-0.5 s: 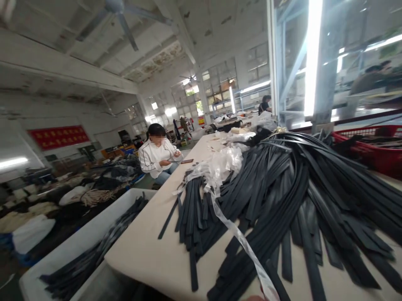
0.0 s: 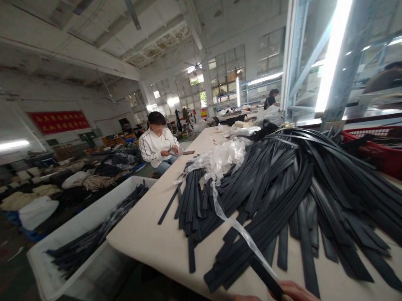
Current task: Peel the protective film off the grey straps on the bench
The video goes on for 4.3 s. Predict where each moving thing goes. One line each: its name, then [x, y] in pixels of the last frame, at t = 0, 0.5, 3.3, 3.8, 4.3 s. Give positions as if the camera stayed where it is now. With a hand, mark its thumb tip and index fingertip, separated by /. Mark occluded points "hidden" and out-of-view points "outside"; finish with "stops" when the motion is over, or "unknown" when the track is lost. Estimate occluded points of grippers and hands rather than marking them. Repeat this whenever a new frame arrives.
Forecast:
dark grey strap: hidden [280, 291] outside outside outside
clear plastic film sleeve: hidden [245, 241] outside outside [321, 264]

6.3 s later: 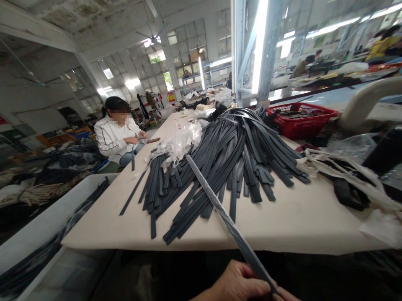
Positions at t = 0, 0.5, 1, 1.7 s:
dark grey strap: [234, 231] [239, 242] outside [292, 274]
clear plastic film sleeve: [221, 212] [229, 229] [235, 299] [283, 296]
left hand: [275, 291]/[278, 293] [184, 173]/[189, 169] [210, 199]/[213, 193] [290, 271]/[296, 286]

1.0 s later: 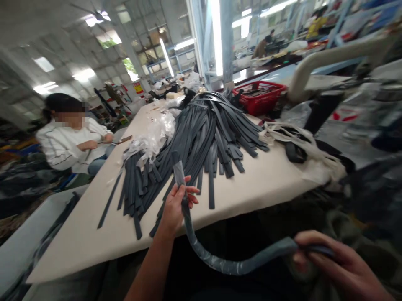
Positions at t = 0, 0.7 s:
dark grey strap: [223, 266] [257, 228]
clear plastic film sleeve: [217, 263] [251, 247]
left hand: [185, 186]/[189, 179] [257, 226]/[262, 236]
right hand: [302, 248]/[290, 245] [266, 201]/[250, 201]

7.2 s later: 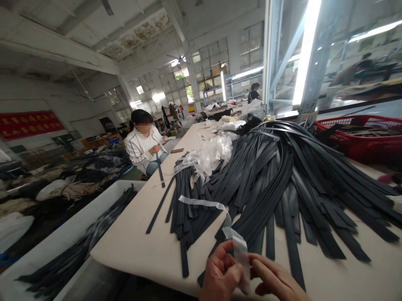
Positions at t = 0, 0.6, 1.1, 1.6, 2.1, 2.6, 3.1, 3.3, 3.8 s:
clear plastic film sleeve: [225, 213] [212, 199] [217, 210] [226, 208] [182, 199] [189, 207] [192, 211] [190, 209] [176, 207]
right hand: [250, 259]/[239, 266] [219, 220]/[220, 229] [226, 231]/[224, 238] [233, 238]/[233, 239] [238, 251]/[234, 253] [214, 240]/[212, 238] [213, 243]/[213, 246] [229, 259]/[227, 257] [229, 240]/[222, 238]

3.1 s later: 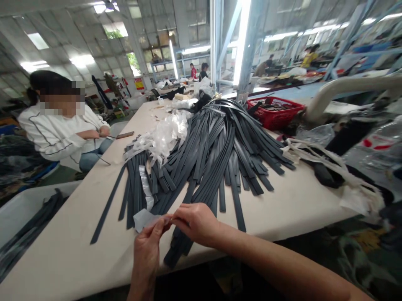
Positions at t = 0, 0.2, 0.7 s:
clear plastic film sleeve: [148, 197] [146, 196] [125, 200]
right hand: [175, 221]/[176, 223] [192, 227]/[190, 226] [190, 211]/[184, 211]

